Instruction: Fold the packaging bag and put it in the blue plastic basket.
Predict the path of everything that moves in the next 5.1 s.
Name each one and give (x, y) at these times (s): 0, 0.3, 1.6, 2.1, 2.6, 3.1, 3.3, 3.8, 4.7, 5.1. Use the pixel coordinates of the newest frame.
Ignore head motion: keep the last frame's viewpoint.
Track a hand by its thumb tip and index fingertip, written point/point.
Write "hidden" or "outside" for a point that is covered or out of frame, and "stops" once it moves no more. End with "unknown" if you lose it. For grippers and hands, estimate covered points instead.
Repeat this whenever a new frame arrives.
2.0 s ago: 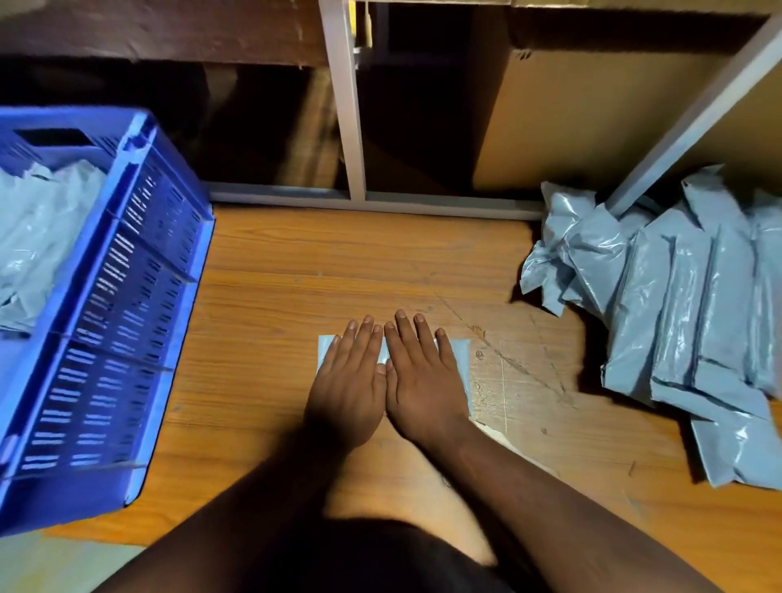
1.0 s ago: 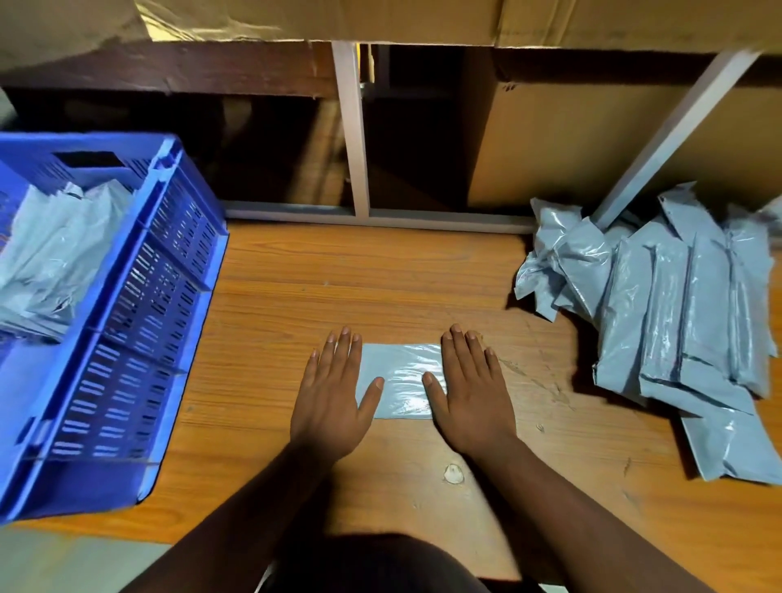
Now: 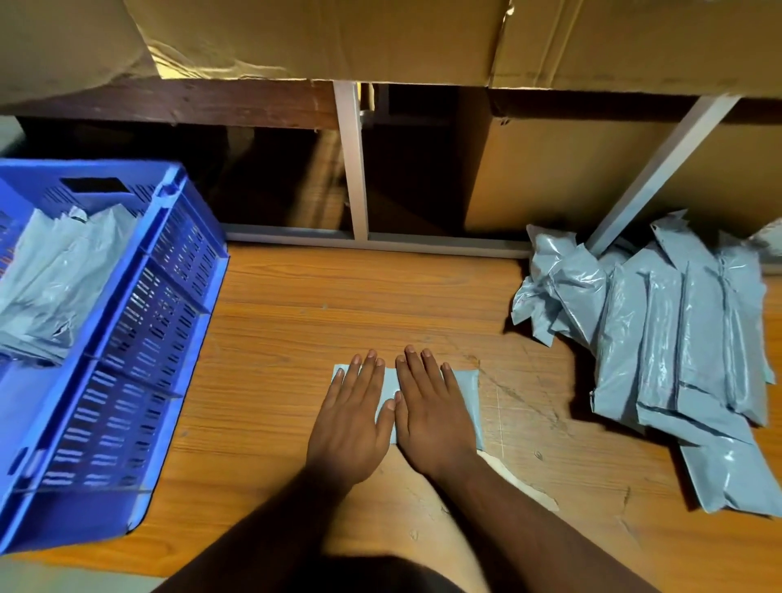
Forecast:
gray plastic packaging bag: (404, 407) (405, 407) (404, 386) (402, 382) (402, 383) (403, 392) (406, 393) (409, 405) (143, 297) (63, 314)
stack of folded gray bags: (61, 281) (61, 281) (61, 281) (61, 281) (61, 281) (61, 281) (61, 281) (61, 281) (65, 282) (86, 277)
left hand: (388, 399)/(375, 363) (394, 407)/(364, 362) (378, 403)/(380, 374) (387, 381)/(380, 346) (383, 393)/(359, 350) (362, 417)/(337, 371) (364, 393)/(328, 351) (365, 375)/(367, 382) (95, 354)/(98, 274) (153, 316)/(168, 272)
right hand: (401, 395)/(405, 360) (419, 402)/(435, 362) (432, 385)/(423, 360) (404, 376)/(403, 343) (430, 382)/(448, 342) (455, 412)/(479, 369) (461, 415)/(478, 376) (462, 415)/(482, 372) (137, 285)/(176, 268) (53, 290)/(94, 233)

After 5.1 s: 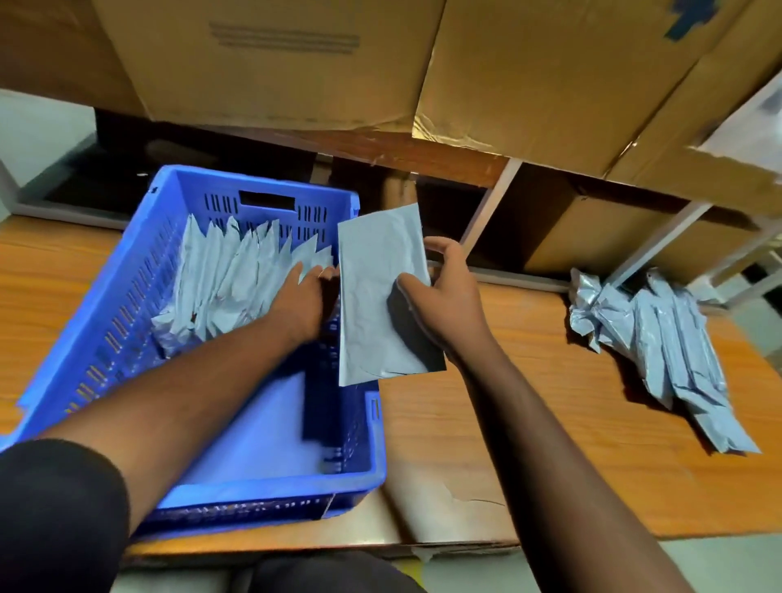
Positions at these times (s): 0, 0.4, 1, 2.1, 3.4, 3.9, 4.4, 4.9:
gray plastic packaging bag: (385, 296) (376, 295) (308, 296) (281, 261) (290, 258) (289, 258) (288, 253) hidden
left hand: (328, 317)/(340, 280) (324, 306)/(324, 280) (280, 307)/(290, 277) (241, 272)/(202, 243) (267, 347)/(251, 245) (280, 324)/(244, 246) (255, 326)/(235, 244) (347, 251)/(358, 245)
right hand: (401, 275)/(426, 238) (395, 281)/(421, 244) (292, 282)/(305, 284) (259, 261)/(286, 255) (270, 257)/(310, 252) (266, 269)/(308, 263) (268, 260)/(308, 254) (397, 241)/(389, 235)

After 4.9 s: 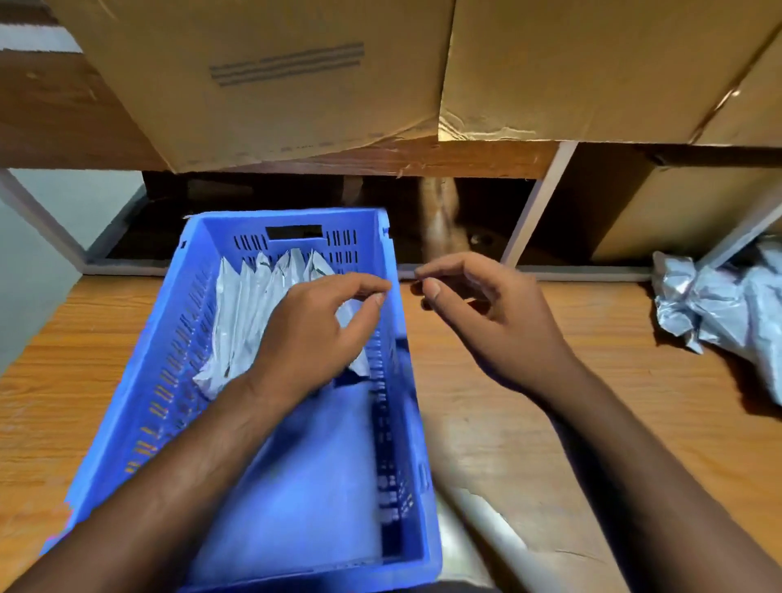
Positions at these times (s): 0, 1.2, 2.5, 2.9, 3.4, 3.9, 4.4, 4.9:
gray plastic packaging bag: hidden outside (631, 403) (608, 406) (606, 406) (608, 408) (610, 407) (619, 408)
left hand: (375, 296)/(387, 285) outside (655, 409)/(608, 382) (610, 387)/(578, 366) (602, 388)/(577, 362) (599, 390)/(550, 364) stops
right hand: (429, 283)/(419, 276) outside (679, 430)/(657, 411) (624, 387)/(603, 363) (616, 390)/(597, 365) (624, 386)/(605, 361) (633, 388)/(617, 359) (657, 385)/(636, 356)

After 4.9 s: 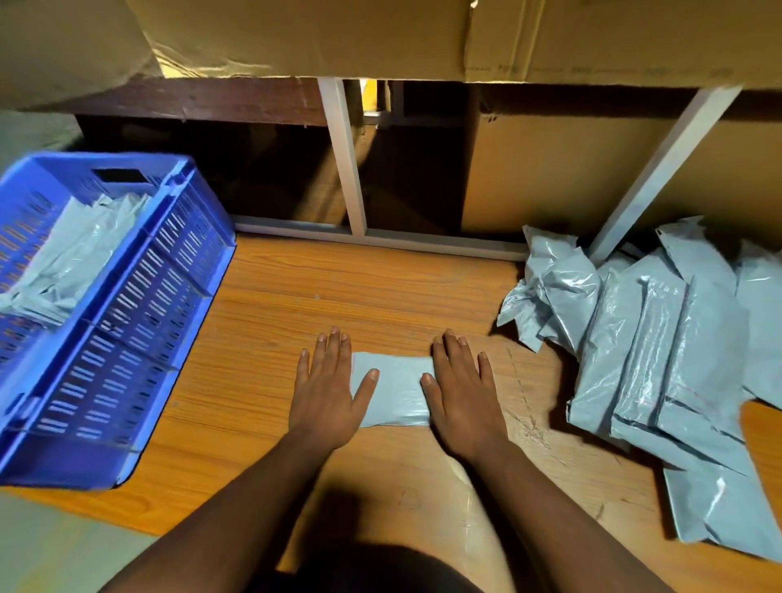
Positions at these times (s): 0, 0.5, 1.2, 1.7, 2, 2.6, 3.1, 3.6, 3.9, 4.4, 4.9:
gray plastic packaging bag: (391, 390) (398, 412) (399, 368) (403, 376) (405, 378) (408, 380) (405, 379) (404, 380) (404, 379) (409, 382) (397, 381)
left hand: (370, 370)/(341, 335) (380, 386)/(381, 360) (354, 387)/(366, 373) (414, 370)/(412, 337) (412, 368)/(404, 333) (393, 376)/(370, 337) (378, 377)/(355, 338) (374, 380)/(343, 339) (399, 382)/(391, 341) (385, 396)/(363, 348) (376, 374)/(367, 328)
right hand: (429, 373)/(437, 339) (422, 409)/(435, 372) (446, 384)/(435, 363) (427, 369)/(426, 333) (427, 364)/(429, 339) (428, 370)/(438, 334) (444, 378)/(463, 340) (446, 381)/(480, 344) (423, 386)/(429, 349) (442, 403)/(469, 356) (427, 391)/(445, 348)

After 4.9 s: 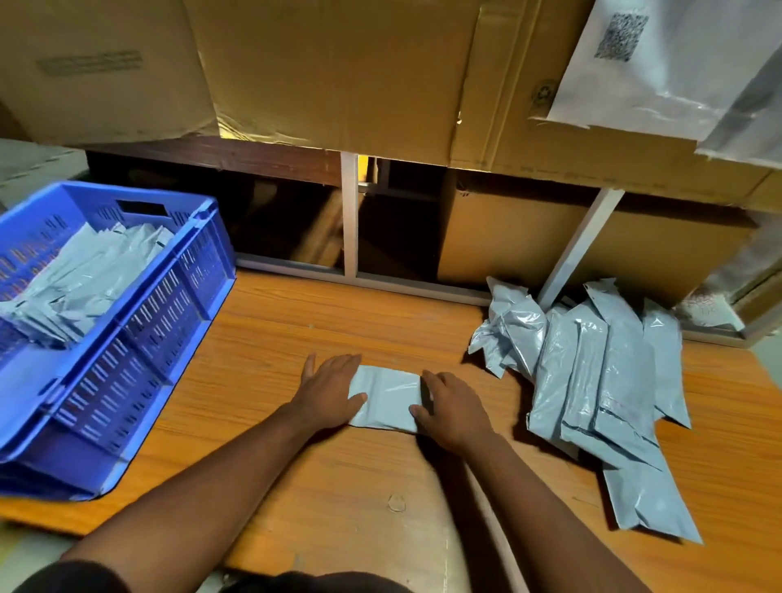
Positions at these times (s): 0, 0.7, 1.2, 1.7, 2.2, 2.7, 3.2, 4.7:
gray plastic packaging bag: (384, 399) (216, 314) (121, 238) (160, 258) (177, 261) (173, 261) (164, 275) (91, 249)
stack of folded gray bags: (88, 281) (88, 281) (89, 277) (95, 276) (108, 282) (113, 281) (103, 284) (101, 273)
left hand: (366, 392)/(358, 352) (190, 257)/(203, 227) (150, 305)/(119, 252) (130, 306)/(106, 250) (102, 272)/(66, 245) (101, 282)/(75, 247) (63, 350)/(86, 260) (211, 282)/(234, 277)
right hand: (412, 406)/(426, 371) (208, 318)/(216, 276) (93, 240)/(111, 219) (127, 273)/(146, 258) (130, 252)/(168, 253) (147, 270)/(162, 276) (100, 333)/(156, 256) (217, 314)/(206, 300)

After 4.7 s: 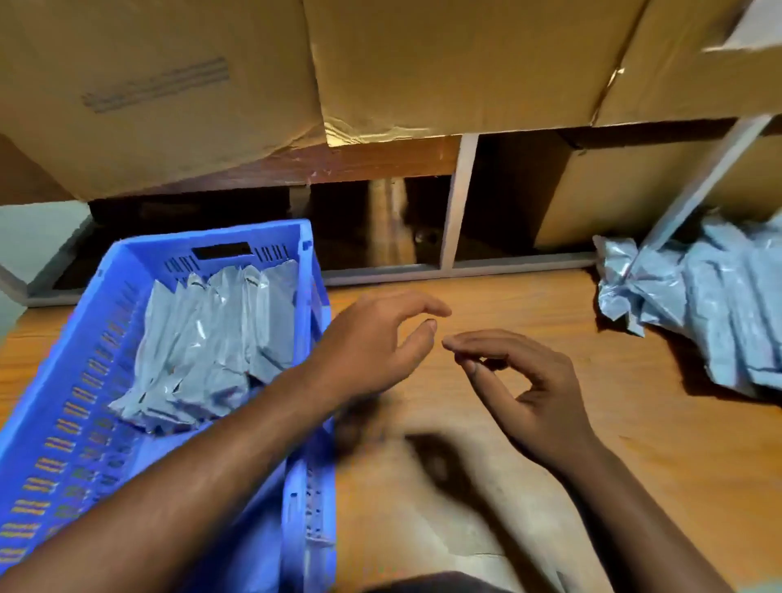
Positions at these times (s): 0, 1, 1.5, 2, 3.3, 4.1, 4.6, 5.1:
gray plastic packaging bag: hidden outside (667, 303) (577, 391) (563, 397) stops
left hand: (428, 322)/(443, 309) outside (612, 301)/(624, 283) (532, 400)/(523, 385) (560, 384)/(532, 357) (558, 382)/(530, 358) (534, 384)/(512, 362) (528, 387)/(511, 360)
right hand: (471, 358)/(456, 347) outside (711, 351)/(708, 340) (603, 404)/(583, 394) (577, 376)/(566, 350) (569, 381)/(560, 354) (545, 385)/(532, 358) (541, 385)/(528, 358)

